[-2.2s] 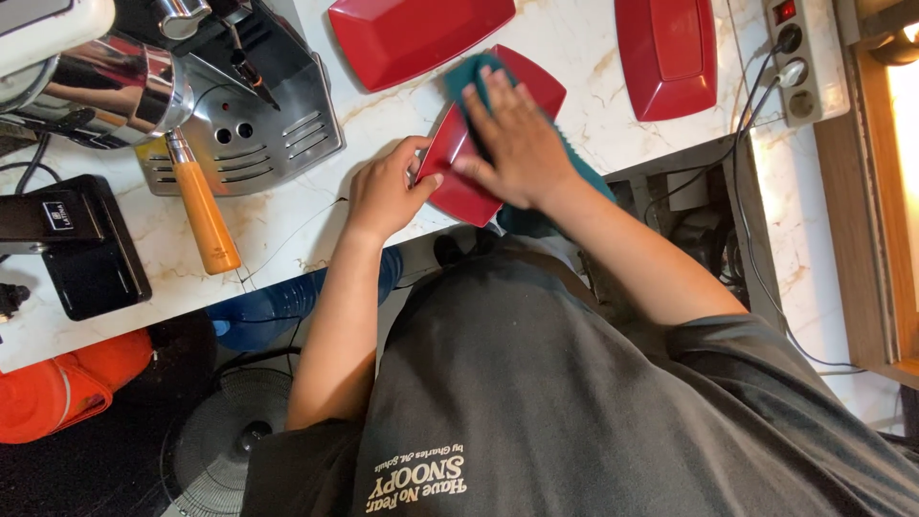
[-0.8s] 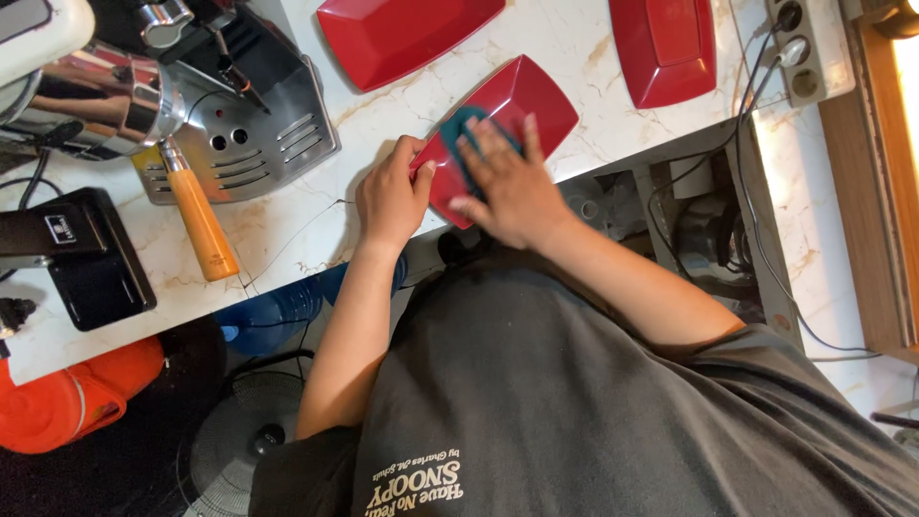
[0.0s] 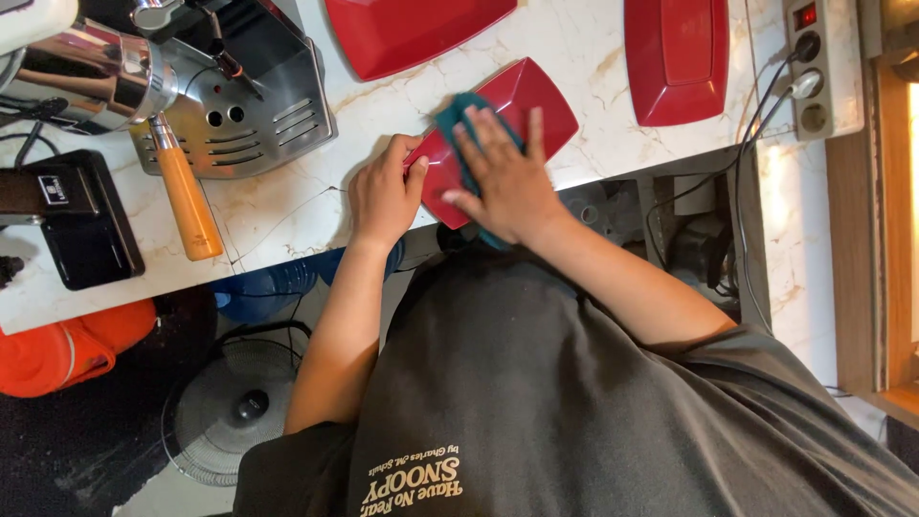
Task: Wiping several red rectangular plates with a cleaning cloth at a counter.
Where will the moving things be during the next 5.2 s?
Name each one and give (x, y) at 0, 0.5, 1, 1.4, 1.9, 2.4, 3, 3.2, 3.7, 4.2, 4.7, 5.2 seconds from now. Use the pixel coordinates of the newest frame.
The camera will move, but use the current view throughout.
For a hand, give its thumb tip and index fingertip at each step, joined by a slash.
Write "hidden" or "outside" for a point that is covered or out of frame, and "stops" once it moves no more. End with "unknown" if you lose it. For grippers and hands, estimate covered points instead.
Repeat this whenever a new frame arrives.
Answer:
red rectangular plate: (490, 142) (484, 141) (484, 148) (487, 150) (485, 148) (485, 133) (488, 146) (489, 146) (491, 150) (487, 142) (472, 155) (469, 128)
teal cleaning cloth: (474, 141) (509, 186) (530, 124) (492, 196) (532, 140) (443, 157) (483, 189) (444, 175) (523, 161) (523, 161) (541, 131) (584, 134)
left hand: (426, 157)/(416, 146) (418, 153)/(411, 144) (405, 152)/(412, 145) (405, 151)/(411, 146) (405, 155)/(409, 149) (404, 150)/(408, 144) (406, 152)/(411, 148) (407, 154)/(411, 146) (415, 158)/(410, 151) (429, 201)/(440, 186) (424, 201)/(427, 192) (418, 168)/(386, 140)
right hand: (442, 194)/(458, 126) (462, 249)/(472, 191) (487, 183)/(520, 127) (437, 261)/(440, 198) (488, 191)/(514, 138) (447, 203)/(429, 155) (457, 250)/(432, 195) (474, 240)/(431, 177) (534, 215)/(511, 161) (523, 192)/(519, 165) (549, 165)/(533, 123) (582, 147)/(578, 102)

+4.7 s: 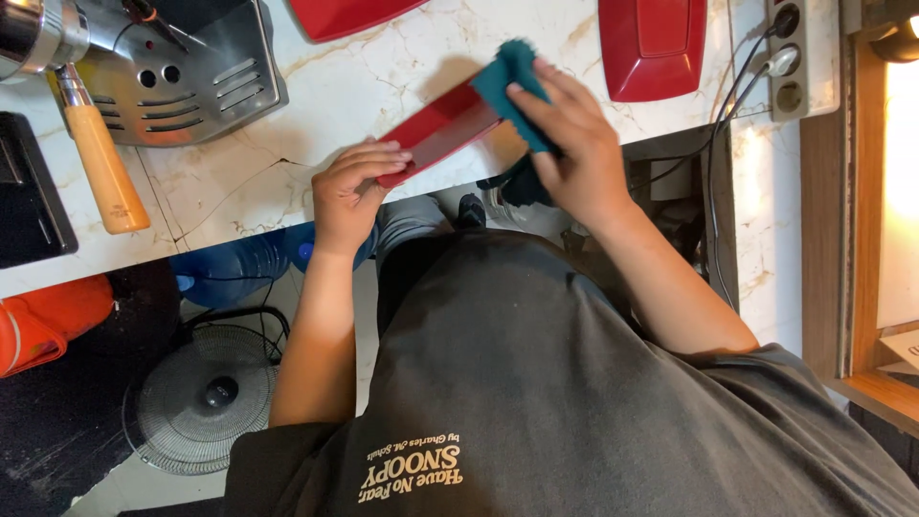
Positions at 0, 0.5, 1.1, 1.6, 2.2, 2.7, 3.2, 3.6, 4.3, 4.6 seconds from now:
red rectangular plate: (448, 126) (446, 98) (455, 96) (467, 89) (468, 87) (465, 83) (458, 85) (483, 62) (495, 53) (441, 96)
teal cleaning cloth: (520, 101) (565, 106) (552, 111) (572, 105) (532, 123) (483, 100) (539, 118) (470, 141) (549, 124) (487, 133)
left hand: (398, 175)/(400, 165) (392, 139)/(358, 109) (438, 175)/(367, 99) (439, 176)/(375, 93) (439, 175)/(378, 94) (433, 174)/(374, 91) (432, 173)/(374, 92) (426, 176)/(387, 101) (422, 165)/(382, 101) (432, 181)/(375, 98)
right hand: (529, 139)/(511, 91) (562, 121)/(559, 71) (543, 116)/(543, 74) (559, 132)/(577, 76) (409, 129)/(435, 48) (459, 171)/(457, 99) (428, 84)/(454, 20) (428, 224)/(422, 153) (525, 52)/outside (455, 117)/(479, 45)

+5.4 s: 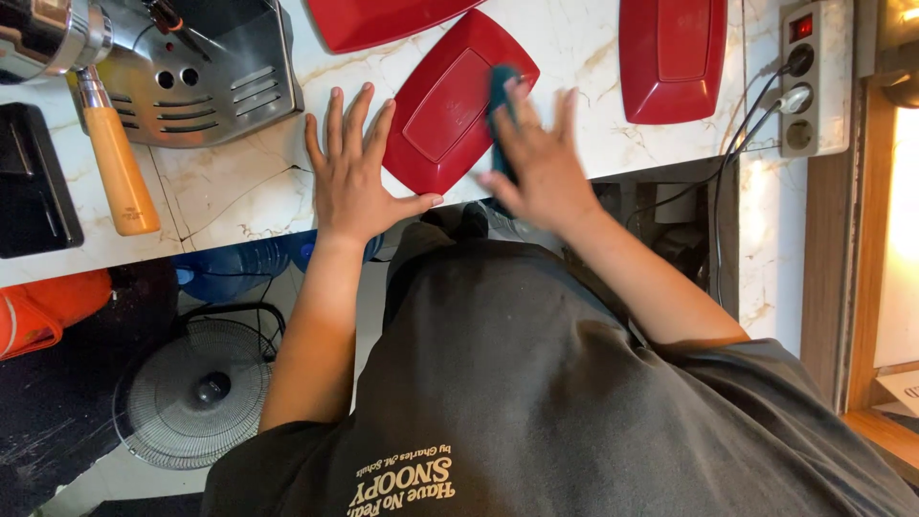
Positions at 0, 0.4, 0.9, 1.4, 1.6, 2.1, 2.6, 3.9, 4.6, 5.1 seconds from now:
teal cleaning cloth: (504, 115) (478, 146) (490, 166) (431, 177) (461, 181) (513, 155) (407, 158) (505, 138) (453, 165) (547, 146)
left hand: (437, 204)/(389, 101) (435, 201)/(387, 102) (433, 212)/(395, 110) (429, 190)/(387, 129) (437, 197)/(387, 128) (430, 195)/(385, 119) (418, 180)/(365, 97) (427, 184)/(378, 99) (418, 178)/(357, 89) (426, 179)/(369, 92)
right hand: (480, 163)/(508, 98) (470, 207)/(466, 141) (425, 129)/(438, 63) (423, 244)/(410, 180) (469, 249)/(456, 192) (468, 92)/(497, 25) (405, 239)/(408, 162) (473, 200)/(506, 127) (363, 204)/(386, 119) (535, 85)/(554, 30)

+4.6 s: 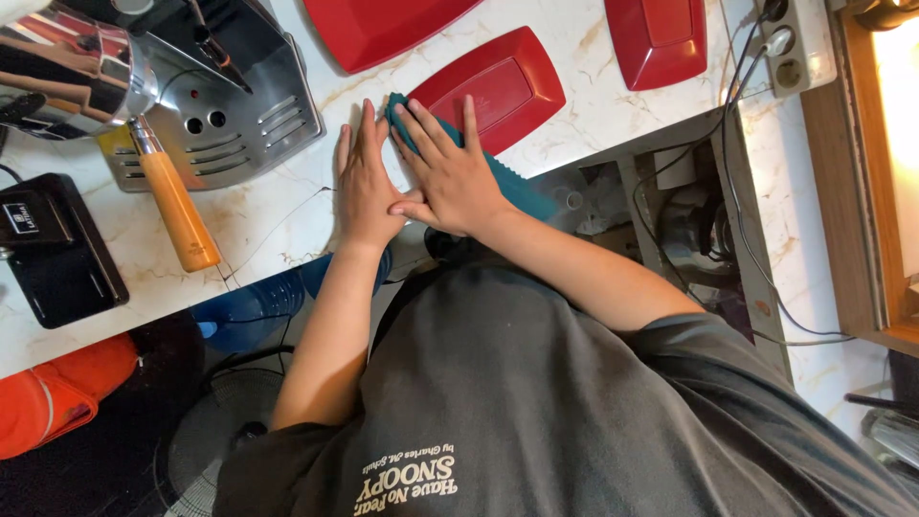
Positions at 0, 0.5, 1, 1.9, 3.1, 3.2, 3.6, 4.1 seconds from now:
teal cleaning cloth: (467, 161) (554, 129) (434, 151) (430, 148) (506, 119) (539, 123) (468, 137) (521, 130)
left hand: (433, 181)/(367, 104) (441, 181)/(379, 104) (434, 177)/(373, 101) (437, 184)/(381, 104) (444, 184)/(389, 110) stops
right hand: (387, 211)/(396, 129) (535, 71)/(544, 19) (390, 193)/(402, 114) (408, 205)/(406, 143) (485, 126)/(493, 68) (519, 97)/(530, 42) (431, 154)/(451, 85) (493, 118)/(500, 62)

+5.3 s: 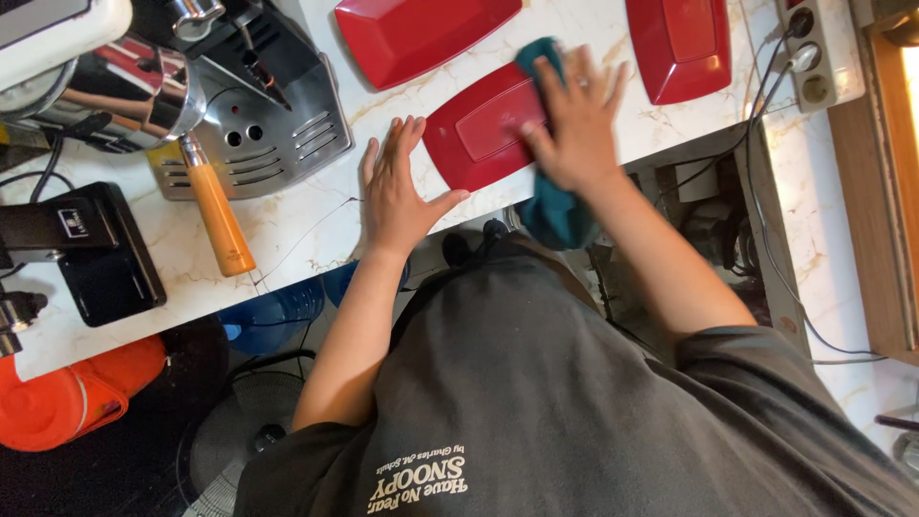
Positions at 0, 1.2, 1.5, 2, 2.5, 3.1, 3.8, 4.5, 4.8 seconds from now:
red rectangular plate: (498, 124) (517, 112) (509, 114) (504, 112) (505, 107) (508, 96) (499, 109) (535, 133) (626, 83)
teal cleaning cloth: (554, 151) (451, 142) (519, 131) (530, 162) (532, 140) (522, 160) (577, 150) (612, 126) (744, 105)
left hand: (467, 195)/(414, 120) (459, 191)/(413, 118) (467, 191)/(416, 118) (464, 191)/(409, 117) (465, 188)/(414, 115) (458, 185)/(405, 108) (453, 188)/(414, 115) (498, 221)/(451, 129) (568, 178)/(543, 82)
right hand: (520, 116)/(545, 56) (422, 215)/(431, 143) (500, 207)/(508, 134) (447, 137)/(469, 78) (506, 214)/(519, 146) (439, 200)/(434, 131) (526, 108)/(539, 40) (613, 160)/(620, 96) (725, 131)/(782, 76)

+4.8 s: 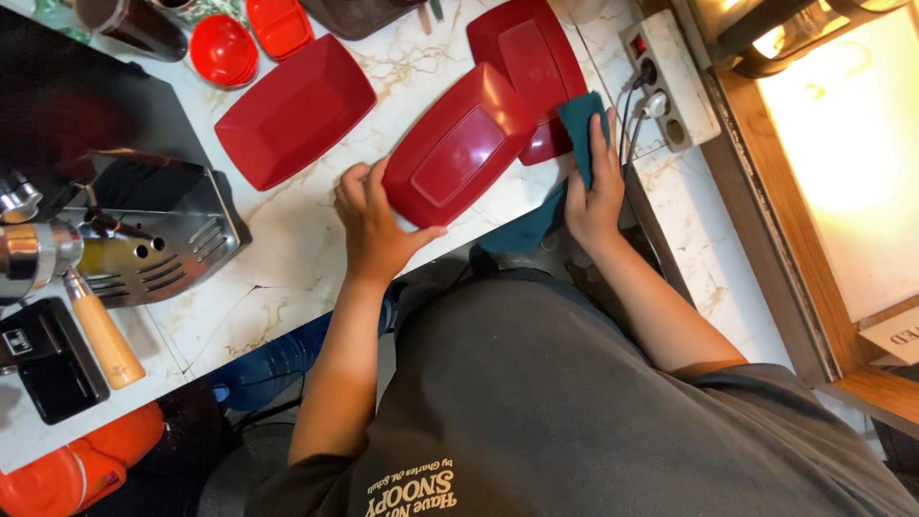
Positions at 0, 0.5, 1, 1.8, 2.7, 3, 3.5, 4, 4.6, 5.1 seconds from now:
red rectangular plate: (458, 146) (512, 84) (513, 66) stops
teal cleaning cloth: (579, 144) (579, 134) (579, 138) (556, 139) (555, 141) (557, 142) (521, 131) (441, 195) (368, 232) (391, 183)
red rectangular plate: (296, 112) (296, 112) (296, 112) (285, 115) (393, 195) (401, 179) (397, 170) (387, 167) (394, 154) (393, 167)
left hand: (445, 230)/(387, 157) (534, 172)/(440, 131) (523, 108)/(475, 144) (282, 183)/(270, 160) (402, 263)/(397, 249) (412, 246)/(409, 235) (369, 244)/(320, 223) (391, 252)/(311, 202) (379, 251)/(319, 202) (387, 247)/(315, 201)
right hand: (577, 165)/(594, 117) (571, 159)/(604, 107) (570, 162)/(602, 110) (560, 176)/(564, 127) (562, 176)/(559, 126) (563, 175)/(560, 127) (539, 156)/(535, 114) (391, 164)/(371, 126) (380, 295)/(368, 236) (385, 229)/(398, 169)

